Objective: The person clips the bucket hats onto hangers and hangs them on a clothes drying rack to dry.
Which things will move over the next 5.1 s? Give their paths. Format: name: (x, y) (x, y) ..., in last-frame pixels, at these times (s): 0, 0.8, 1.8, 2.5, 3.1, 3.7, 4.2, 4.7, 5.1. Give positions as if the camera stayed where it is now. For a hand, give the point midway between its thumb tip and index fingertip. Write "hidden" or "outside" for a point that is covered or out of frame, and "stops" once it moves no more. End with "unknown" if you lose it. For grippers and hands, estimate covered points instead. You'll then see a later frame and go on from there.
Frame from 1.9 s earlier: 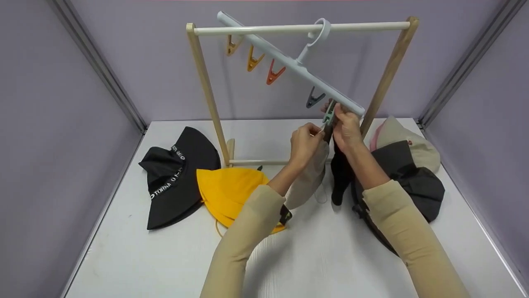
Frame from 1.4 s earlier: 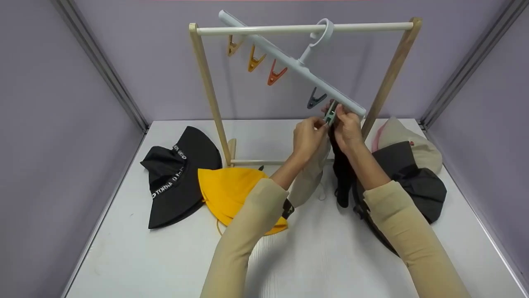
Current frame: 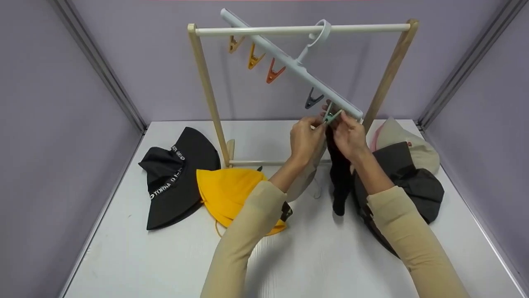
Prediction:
khaki bucket hat: (309, 170) (311, 170) (313, 141) (298, 148) stops
dark gray lettered bucket hat: (402, 184) (402, 184) (402, 184) (402, 184) (402, 184) (393, 195) (388, 192) (382, 193) (379, 191)
light blue hanger with colored clips: (294, 65) (295, 65) (295, 58) (301, 55) stops
left hand: (324, 124) (325, 121) (312, 138) (358, 186) (349, 200) (362, 208) (369, 214) (358, 206) (358, 195)
right hand: (335, 106) (337, 106) (342, 127) (443, 172) (444, 214) (439, 226) (417, 213) (401, 209) (400, 202)

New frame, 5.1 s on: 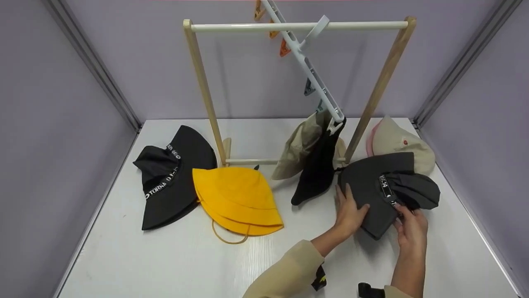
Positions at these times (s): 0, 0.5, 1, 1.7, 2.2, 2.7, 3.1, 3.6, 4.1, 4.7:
dark gray lettered bucket hat: (385, 190) (384, 190) (381, 188) (378, 185) (386, 189) (368, 186) (347, 192) (327, 194) (319, 196) (307, 196)
left hand: (356, 194) (377, 207) (368, 211) (352, 205) (338, 197) (314, 191) (294, 195) (276, 196) (295, 178) (292, 176)
right hand: (397, 201) (395, 197) (383, 195) (372, 190) (369, 190) (404, 183) (390, 184) (369, 191) (353, 192) (341, 193)

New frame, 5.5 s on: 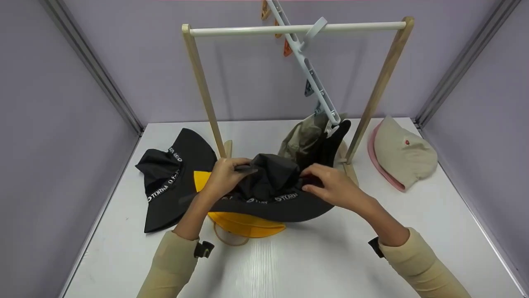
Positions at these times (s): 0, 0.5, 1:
dark gray lettered bucket hat: (267, 190) (247, 184) (237, 180)
left hand: (254, 167) (234, 163) (223, 158)
right hand: (300, 184) (280, 180) (268, 174)

